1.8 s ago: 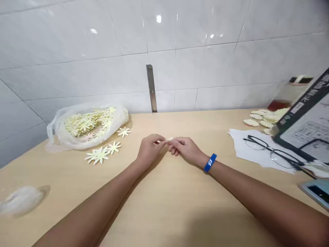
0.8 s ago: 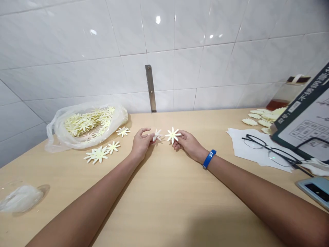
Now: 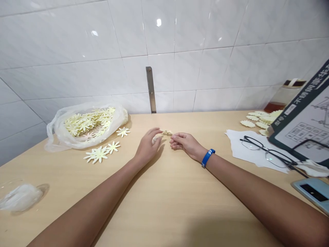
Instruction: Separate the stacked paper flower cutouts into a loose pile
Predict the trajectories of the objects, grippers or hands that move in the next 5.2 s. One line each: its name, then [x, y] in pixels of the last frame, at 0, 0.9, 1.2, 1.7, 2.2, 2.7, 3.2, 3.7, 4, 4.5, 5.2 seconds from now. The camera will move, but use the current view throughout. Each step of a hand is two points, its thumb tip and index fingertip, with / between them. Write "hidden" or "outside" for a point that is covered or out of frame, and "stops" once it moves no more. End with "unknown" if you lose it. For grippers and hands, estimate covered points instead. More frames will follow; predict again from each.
pale yellow stack of paper flowers: [168, 133] [165, 142] [168, 141] [173, 134] [176, 136] [174, 137] [174, 134] [174, 134] [172, 136] [163, 133] [161, 132]
thin white paper flower: [152, 138] [143, 140] stops
left hand: [160, 138]/[163, 134] [165, 145]/[167, 144] [166, 141]/[168, 143] [174, 134]/[172, 132] [176, 137]/[177, 135] [175, 137]/[174, 138] [162, 130]/[161, 126] [176, 137]/[173, 128] [176, 138]/[174, 132] [170, 135]/[170, 134] [171, 132]/[167, 135]
right hand: [172, 136]/[173, 139] [169, 146]/[162, 142] [171, 140]/[170, 144] [176, 136]/[177, 140] [174, 134]/[179, 142] [173, 137]/[178, 143] [175, 135]/[178, 141] [174, 135]/[179, 141] [174, 135]/[182, 142] [174, 135]/[181, 140] [181, 132]/[177, 133]

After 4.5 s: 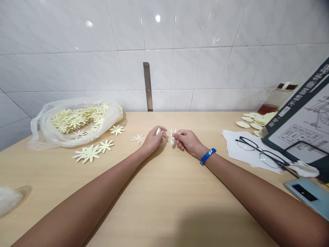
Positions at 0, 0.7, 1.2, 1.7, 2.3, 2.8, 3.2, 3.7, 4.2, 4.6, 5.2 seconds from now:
thin white paper flower: hidden [177, 135] [177, 136] [178, 142] [178, 142] [178, 142] [178, 142] [178, 142] [178, 142] [178, 142] hidden
thin white paper flower: hidden hidden hidden hidden hidden hidden hidden hidden [175, 132] [184, 129] [186, 128]
left hand: [166, 134]/[166, 133] [167, 131]/[163, 134] [170, 132]/[165, 137] [168, 133]/[159, 139] [171, 136]/[167, 138] [167, 130]/[167, 129] [173, 136]/[170, 137] [164, 128]/[163, 133] [173, 134]/[171, 134] [164, 130]/[161, 126] [169, 129]/[167, 134]
right hand: [171, 135]/[177, 140] [177, 131]/[174, 132] [178, 135]/[178, 127] [195, 132]/[193, 123] [175, 134]/[176, 138] [180, 129]/[181, 134] [172, 134]/[178, 140] [177, 130]/[181, 134] [174, 133]/[181, 140] [183, 131]/[180, 120] [176, 133]/[172, 131]

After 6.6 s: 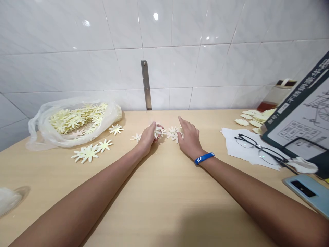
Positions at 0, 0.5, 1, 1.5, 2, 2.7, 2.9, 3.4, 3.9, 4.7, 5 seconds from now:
pale yellow stack of paper flowers: [157, 132] [163, 135] [167, 133] [168, 134] [168, 136] [167, 129] [171, 129] hidden hidden hidden hidden
thin white paper flower: hidden hidden hidden hidden hidden hidden hidden [159, 145] [161, 155] stops
left hand: [156, 121]/[162, 129] [167, 127]/[165, 134] [171, 135]/[169, 129] [167, 130]/[164, 137] [169, 133]/[166, 133] [163, 127]/[160, 128] [164, 129]/[160, 125] [158, 124]/[160, 126] [160, 125]/[163, 123] [165, 128]/[167, 126] [174, 137]/[173, 138]
right hand: [180, 133]/[178, 118] [170, 136]/[166, 131] [168, 137]/[167, 131] [169, 134]/[172, 137] [165, 141]/[168, 134] [172, 130]/[175, 132] [174, 128]/[179, 131] [179, 125]/[181, 125] [177, 127]/[182, 136] [172, 135]/[174, 133] [172, 139]/[171, 138]

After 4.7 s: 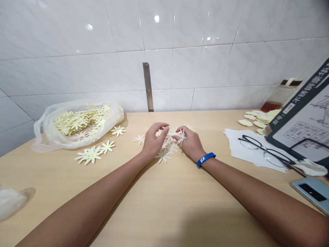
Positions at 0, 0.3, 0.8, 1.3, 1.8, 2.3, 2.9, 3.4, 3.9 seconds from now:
left hand: [168, 130]/[170, 127] [176, 138]/[176, 140] [165, 132]/[169, 129] [174, 136]/[178, 136] [177, 139]/[181, 137] [168, 130]/[170, 133] [174, 133]/[169, 137] [170, 130]/[170, 133] [167, 127]/[169, 132]
right hand: [175, 136]/[177, 135] [174, 140]/[173, 139] [177, 140]/[170, 128] [176, 145]/[172, 121] [176, 141]/[177, 118] [174, 136]/[171, 134] [171, 136]/[176, 143] [175, 132]/[176, 138] [175, 133]/[177, 137]

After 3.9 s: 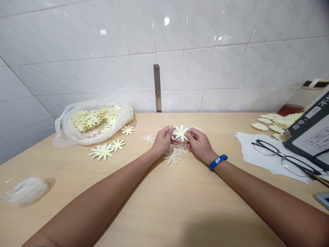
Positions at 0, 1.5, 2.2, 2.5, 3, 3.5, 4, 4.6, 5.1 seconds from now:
pale yellow stack of paper flowers: [180, 133] [170, 132] [173, 134] [178, 136] [172, 134] [178, 136] [175, 135] [179, 136] [177, 136]
left hand: [177, 127]/[178, 133] [180, 133]/[176, 136] [182, 134]/[178, 137] [182, 133]/[179, 141] [178, 130]/[173, 140] [181, 133]/[177, 141] [179, 130]/[176, 140] [183, 135]/[180, 137] [181, 137]/[179, 135]
right hand: [185, 134]/[186, 138] [187, 132]/[189, 127] [194, 132]/[190, 127] [183, 136]/[185, 141] [189, 131]/[193, 124] [183, 136]/[184, 142] [189, 131]/[187, 129] [183, 137]/[182, 135] [183, 138]/[182, 139]

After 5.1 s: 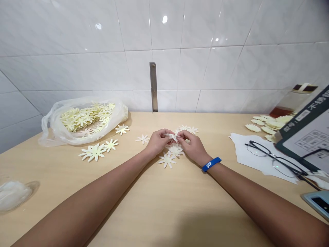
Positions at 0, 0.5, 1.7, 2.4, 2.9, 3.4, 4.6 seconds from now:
pale yellow stack of paper flowers: [172, 137] [164, 132] hidden hidden hidden hidden hidden
small yellow paper flower stack: [122, 129] [122, 129] [122, 129] [122, 129] [130, 128] [138, 127] [133, 132]
left hand: [176, 138]/[174, 136] [169, 132]/[169, 138] [158, 125]/[163, 125] [153, 132]/[152, 129] [141, 130]/[143, 127] [135, 133]/[138, 124] [172, 138]/[173, 137]
right hand: [178, 139]/[177, 140] [194, 133]/[190, 122] [187, 129]/[184, 124] [162, 166]/[155, 167] [166, 159]/[161, 163] [166, 156]/[162, 162] [180, 151]/[182, 136]

